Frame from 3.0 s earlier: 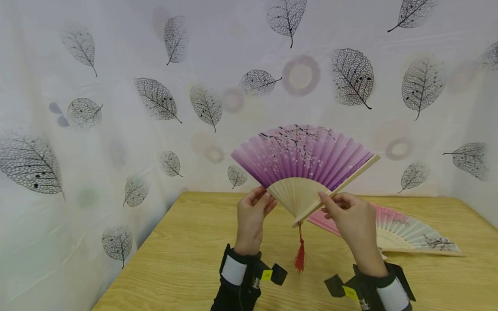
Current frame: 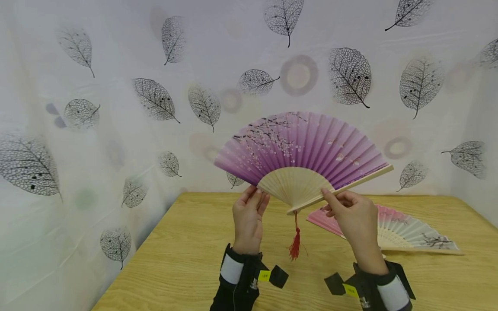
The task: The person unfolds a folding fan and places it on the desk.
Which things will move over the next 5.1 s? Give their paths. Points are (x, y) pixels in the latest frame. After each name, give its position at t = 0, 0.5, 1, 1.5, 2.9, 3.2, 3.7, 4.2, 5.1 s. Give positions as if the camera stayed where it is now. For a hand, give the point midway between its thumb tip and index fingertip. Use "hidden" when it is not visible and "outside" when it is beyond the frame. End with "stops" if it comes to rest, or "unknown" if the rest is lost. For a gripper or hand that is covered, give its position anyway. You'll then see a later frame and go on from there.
purple folding fan with red tassel: (298, 158) (297, 156) (297, 156) (297, 154) (298, 152) (298, 151) (296, 151) (277, 157) hidden
left hand: (259, 186) (257, 186) (256, 186) (256, 187) (256, 188) (256, 189) (253, 188) (238, 183) unknown
right hand: (324, 198) (324, 197) (324, 198) (325, 196) (328, 193) (329, 193) (325, 191) (307, 194) unknown

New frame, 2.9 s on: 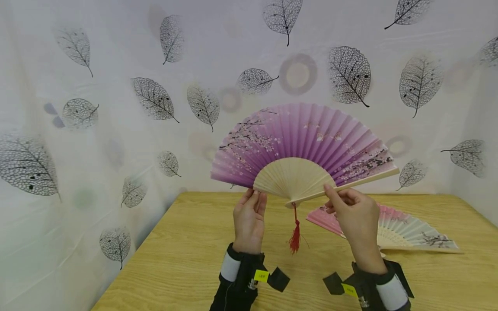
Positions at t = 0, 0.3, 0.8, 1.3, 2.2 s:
purple folding fan with red tassel: (297, 151) (297, 150) (295, 150) (277, 157) hidden
left hand: (255, 188) (255, 189) (252, 188) (237, 183) unknown
right hand: (327, 193) (328, 192) (325, 190) (307, 194) unknown

